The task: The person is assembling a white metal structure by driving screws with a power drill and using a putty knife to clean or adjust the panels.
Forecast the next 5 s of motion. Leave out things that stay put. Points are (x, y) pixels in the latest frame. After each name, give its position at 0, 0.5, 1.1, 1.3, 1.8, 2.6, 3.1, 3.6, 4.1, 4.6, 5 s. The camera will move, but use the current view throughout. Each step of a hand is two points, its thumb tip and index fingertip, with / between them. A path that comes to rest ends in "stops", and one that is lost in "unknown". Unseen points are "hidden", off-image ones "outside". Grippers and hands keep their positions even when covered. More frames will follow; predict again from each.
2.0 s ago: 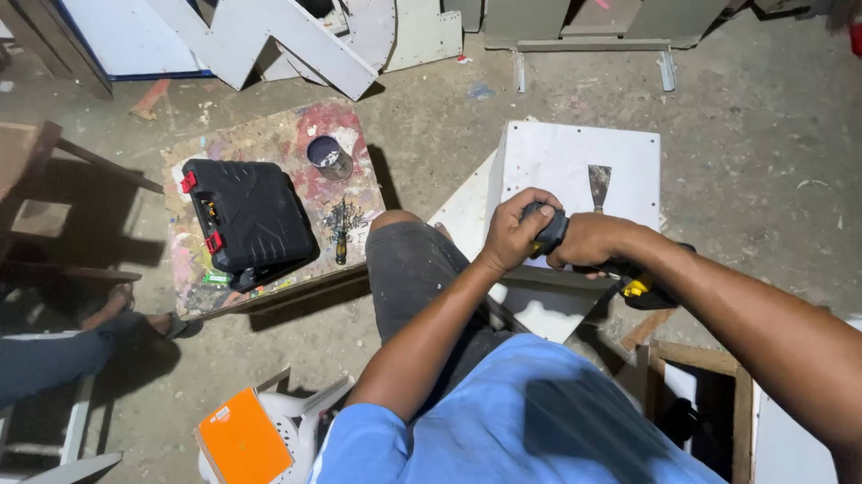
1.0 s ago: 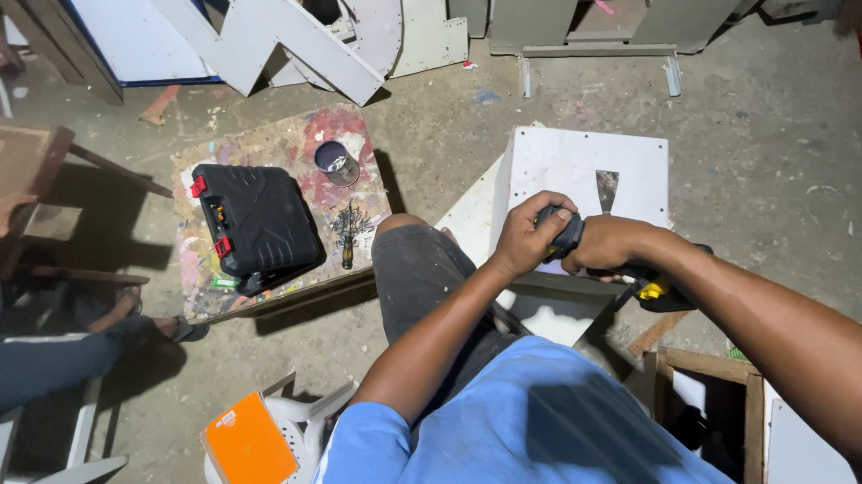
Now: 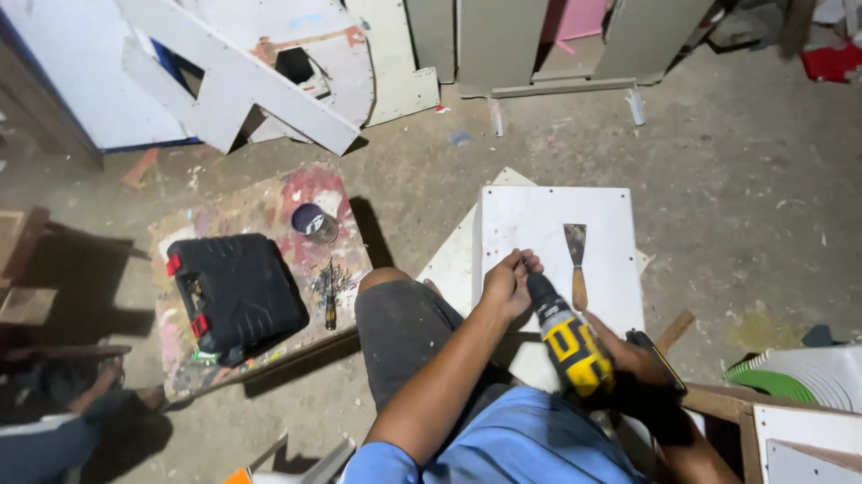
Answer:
yellow and black cordless drill: (593, 360) (589, 265) (614, 233) (630, 250) (601, 227) (610, 217) stops
putty knife with wooden handle: (578, 266) (578, 266) (578, 266) (578, 266) (578, 266) (550, 312) (555, 303) (537, 348) (533, 350) stops
left hand: (519, 251)/(528, 254) (444, 246)/(452, 245) (445, 267)/(454, 258) (450, 263)/(460, 256) (455, 263)/(459, 255) (490, 312)/(481, 303) (495, 308)/(486, 299) (493, 306)/(486, 294) (489, 308)/(483, 298) (494, 311)/(483, 286) (490, 314)/(480, 284)
right hand: (578, 386)/(588, 309) (592, 284)/(585, 237) (606, 253)/(616, 201) (628, 268)/(628, 217) (615, 243)/(601, 196) (569, 345)/(556, 323) (541, 289)/(532, 293) (515, 323)/(523, 321) (511, 321)/(523, 318) (503, 318)/(515, 325) (509, 319)/(514, 328)

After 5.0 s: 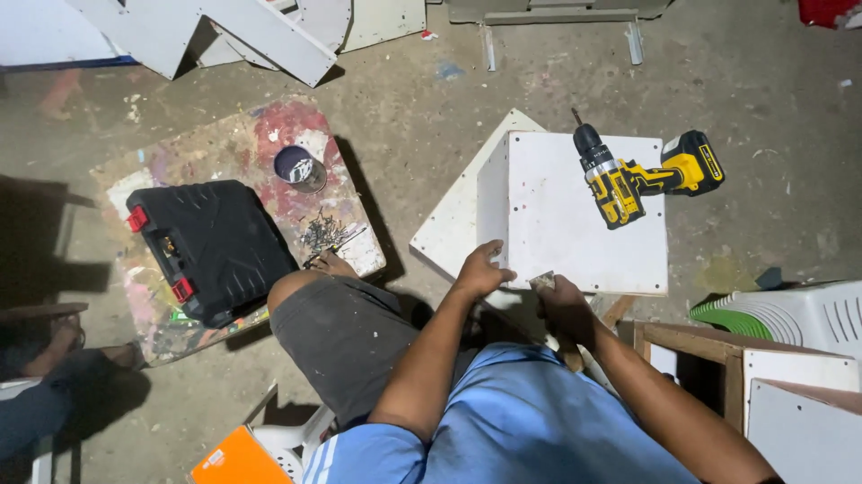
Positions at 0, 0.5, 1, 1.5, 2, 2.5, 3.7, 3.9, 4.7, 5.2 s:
putty knife with wooden handle: (556, 313) (546, 318) (532, 279) (552, 303) (548, 310) (535, 280) (578, 288) (578, 280) (551, 315) (537, 283)
right hand: (535, 285)/(538, 293) (520, 289)/(531, 294) (536, 281)/(532, 280) (534, 280)/(528, 290) (537, 280)/(529, 292) (527, 260)/(536, 285) (576, 294)/(543, 277) (568, 289)/(541, 279) (535, 287)/(533, 303) (526, 284)/(531, 278)

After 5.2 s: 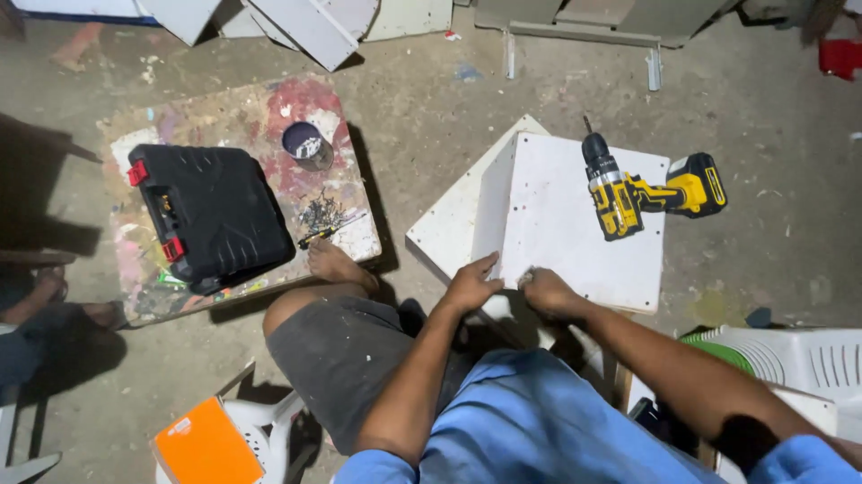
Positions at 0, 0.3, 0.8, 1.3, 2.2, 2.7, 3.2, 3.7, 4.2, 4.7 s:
yellow and black cordless drill: (642, 192) (642, 192) (642, 192) (642, 192) (650, 222) (606, 382) (600, 389) (596, 390) (593, 386) (592, 380)
putty knife with wooden handle: (531, 285) (558, 272) (541, 311) (593, 287) (572, 261) stops
left hand: (503, 281)/(495, 254) (502, 283)/(494, 253) (505, 279)/(497, 252) (488, 263)/(481, 250) (448, 264)/(449, 259) (524, 287)/(532, 283) (513, 290)/(521, 284) (513, 289)/(518, 285) (512, 287)/(519, 284) (521, 292)/(530, 289)
right hand: (520, 285)/(525, 281) (521, 278)/(529, 277) (513, 295)/(517, 299) (571, 274)/(583, 264) (646, 237)/(649, 195) (586, 383)/(589, 357) (589, 386)/(591, 365) (582, 397)/(590, 361) (583, 397)/(587, 363) (581, 393)/(587, 350)

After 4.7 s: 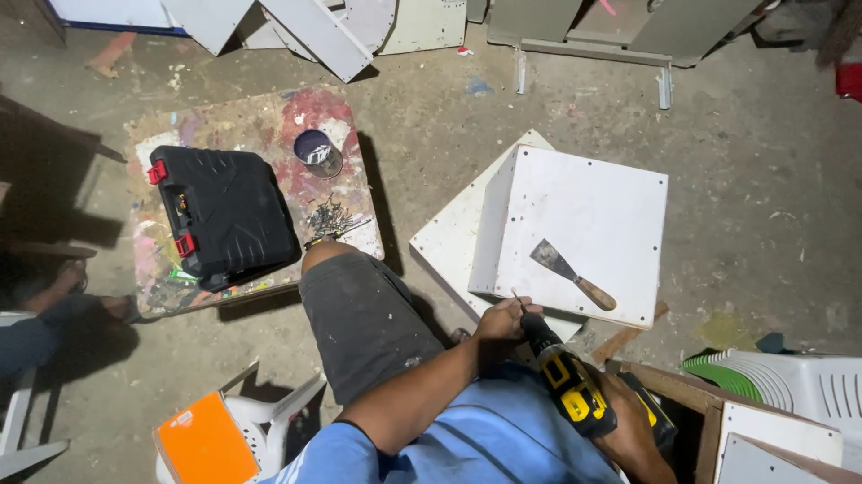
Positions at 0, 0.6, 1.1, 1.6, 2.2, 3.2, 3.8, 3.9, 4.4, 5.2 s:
yellow and black cordless drill: (586, 393) (596, 315) (600, 302) (598, 301) (594, 307) (676, 324) (601, 329) (601, 329) (577, 305) (629, 302)
left hand: (521, 303)/(531, 301) (493, 261)/(500, 273) (571, 266)/(581, 266) (563, 262)/(575, 261) (562, 268)/(575, 266) (511, 290)/(492, 255) (501, 291)/(494, 259) (501, 291)/(494, 259) (497, 292)/(491, 259) (518, 286)/(491, 259)
right hand: (574, 406)/(583, 363) (572, 327)/(576, 323) (572, 306)/(586, 306) (571, 303)/(582, 305) (566, 309)/(574, 303) (651, 337)/(651, 316) (584, 343)/(586, 345) (578, 341)/(585, 340) (561, 309)/(577, 310) (621, 327)/(604, 298)

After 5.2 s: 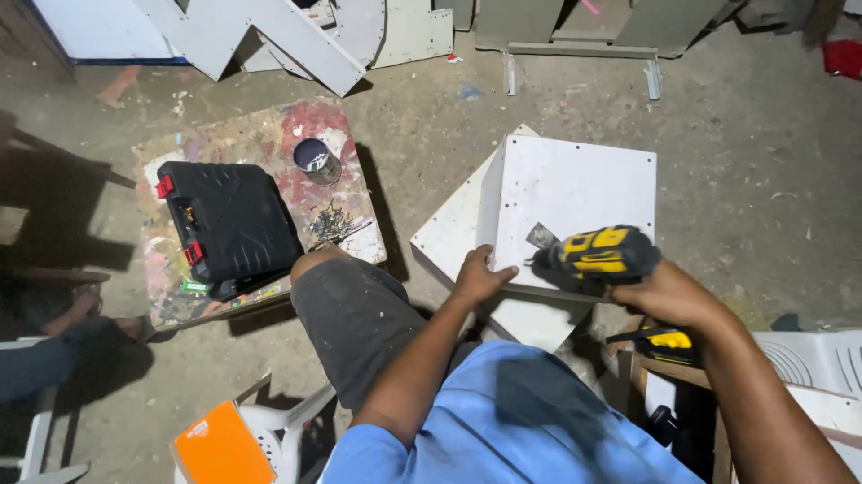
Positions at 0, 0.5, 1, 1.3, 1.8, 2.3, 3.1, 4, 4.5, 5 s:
yellow and black cordless drill: (622, 269) (622, 207) (659, 201) (726, 285) (674, 340) (672, 328) (658, 294) (669, 291) (674, 298) (673, 307)
left hand: (516, 269)/(489, 246) (494, 272)/(478, 262) (456, 254)/(456, 248) (535, 265)/(542, 262) (528, 267)/(530, 257) (509, 286)/(520, 267) (512, 285)/(522, 270) stops
right hand: (617, 295)/(599, 269) (618, 222)/(623, 177) (648, 218)/(674, 184) (692, 279)/(700, 278) (665, 330)/(658, 307) (649, 335)/(647, 315) (644, 307)/(670, 318) (663, 311)/(670, 320) (674, 324)/(677, 321) (672, 334)/(651, 308)

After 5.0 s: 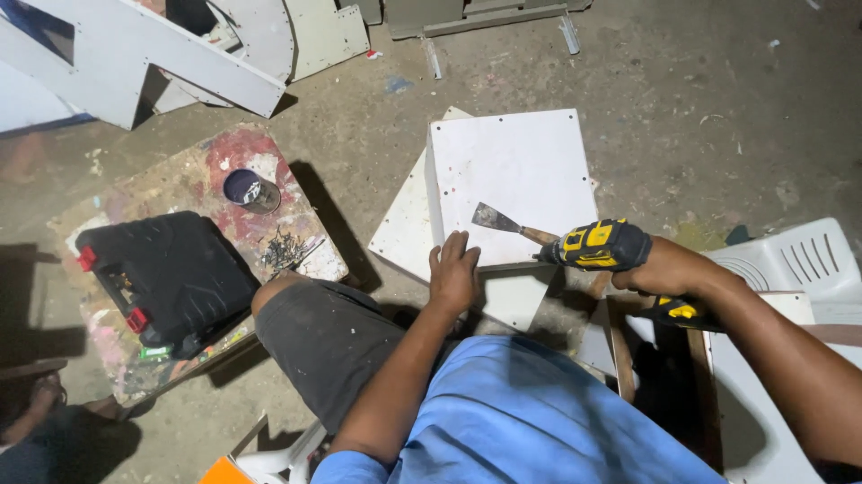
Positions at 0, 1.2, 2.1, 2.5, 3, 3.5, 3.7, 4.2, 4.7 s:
yellow and black cordless drill: (620, 255) (562, 175) (563, 167) stops
putty knife with wooden handle: (517, 229) (520, 240) (567, 287) (558, 291) (542, 259) (546, 278) (556, 290) (591, 318) (552, 264)
left hand: (472, 271)/(476, 257) (554, 254)/(544, 256) (461, 255)/(437, 242) (466, 256)/(439, 236) (466, 256)/(436, 227) (468, 250)/(436, 224) (463, 253)/(434, 221) (520, 254)/(521, 252) (478, 250)/(438, 240)
right hand: (624, 282)/(602, 261) (572, 193)/(551, 154) (552, 267)/(557, 274) (543, 266)/(553, 268) (540, 263)/(543, 265) (534, 267)/(529, 273) (541, 266)/(537, 272) (575, 284)/(568, 287) (565, 275)/(551, 258)

